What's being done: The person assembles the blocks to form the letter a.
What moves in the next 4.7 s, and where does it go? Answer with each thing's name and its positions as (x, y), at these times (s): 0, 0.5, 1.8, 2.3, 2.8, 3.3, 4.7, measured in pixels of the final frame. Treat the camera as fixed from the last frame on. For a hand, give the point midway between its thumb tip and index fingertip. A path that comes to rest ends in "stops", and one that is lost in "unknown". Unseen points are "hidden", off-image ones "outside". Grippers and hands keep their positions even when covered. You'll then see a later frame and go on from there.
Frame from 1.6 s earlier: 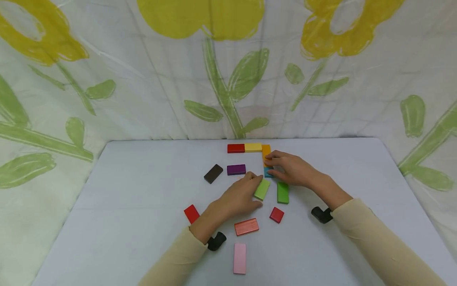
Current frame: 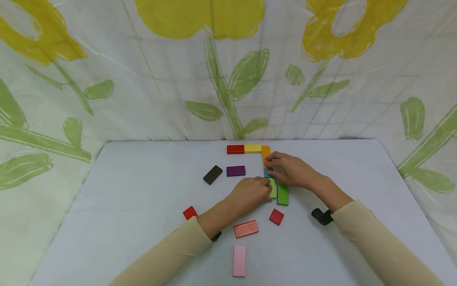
left hand: (267, 195) (267, 195) (251, 185) (241, 178) (237, 174) stops

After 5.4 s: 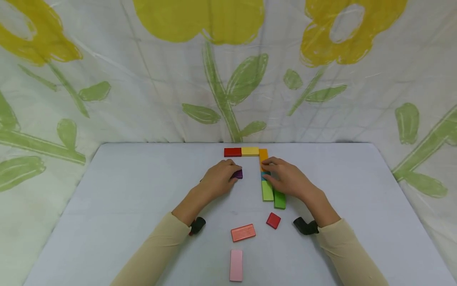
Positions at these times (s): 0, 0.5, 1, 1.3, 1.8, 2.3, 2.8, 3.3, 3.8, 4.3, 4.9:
purple block: (237, 174) (238, 174) (241, 175) (243, 174) (249, 175) (254, 175) (256, 176) (256, 176) (256, 176) (255, 176) (251, 176)
left hand: (237, 175) (237, 175) (239, 175) (242, 175) (248, 176) (253, 176) (255, 177) (255, 177) (255, 176) (254, 175) (241, 176)

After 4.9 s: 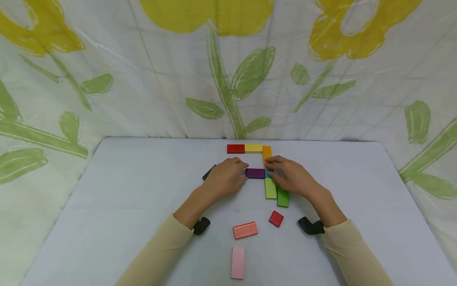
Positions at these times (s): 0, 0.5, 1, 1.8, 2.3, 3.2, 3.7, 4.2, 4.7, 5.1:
dark brown block: (208, 172) (212, 173) (215, 173) (218, 172) (226, 173) (237, 172) stops
left hand: (244, 173) (227, 173) (214, 173) (216, 173) (224, 173) (235, 174) stops

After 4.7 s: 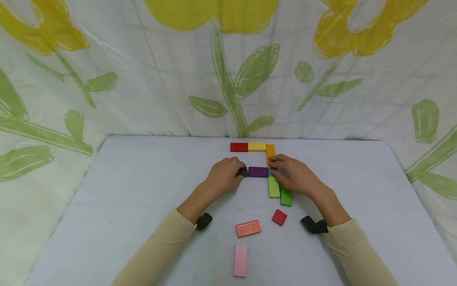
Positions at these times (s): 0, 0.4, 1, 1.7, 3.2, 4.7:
left hand: (240, 173) (240, 173) (241, 172) (240, 172) (198, 202) (194, 218)

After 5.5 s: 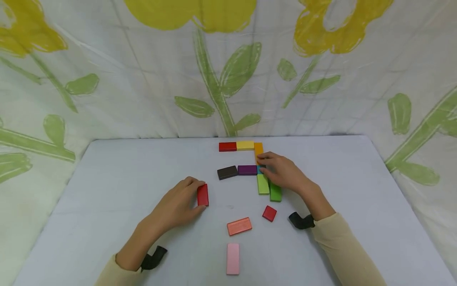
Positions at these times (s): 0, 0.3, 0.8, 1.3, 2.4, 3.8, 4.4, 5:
red rectangular block: (203, 195) (210, 192) (212, 187) stops
left hand: (201, 196) (207, 192) (210, 189) stops

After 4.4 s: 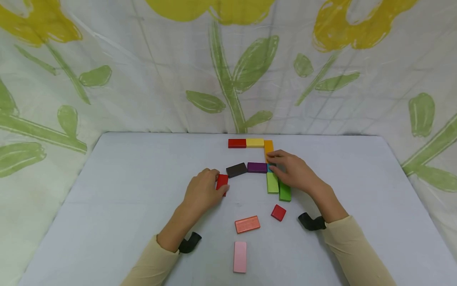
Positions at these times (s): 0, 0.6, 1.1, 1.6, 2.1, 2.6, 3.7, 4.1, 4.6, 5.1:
salmon pink block: (248, 224) (248, 224) (248, 224) (248, 224) (248, 224) (250, 223) (243, 211) (240, 211) stops
left hand: (221, 183) (220, 183) (220, 183) (219, 182) (236, 204) (251, 226) (238, 213) (234, 212) stops

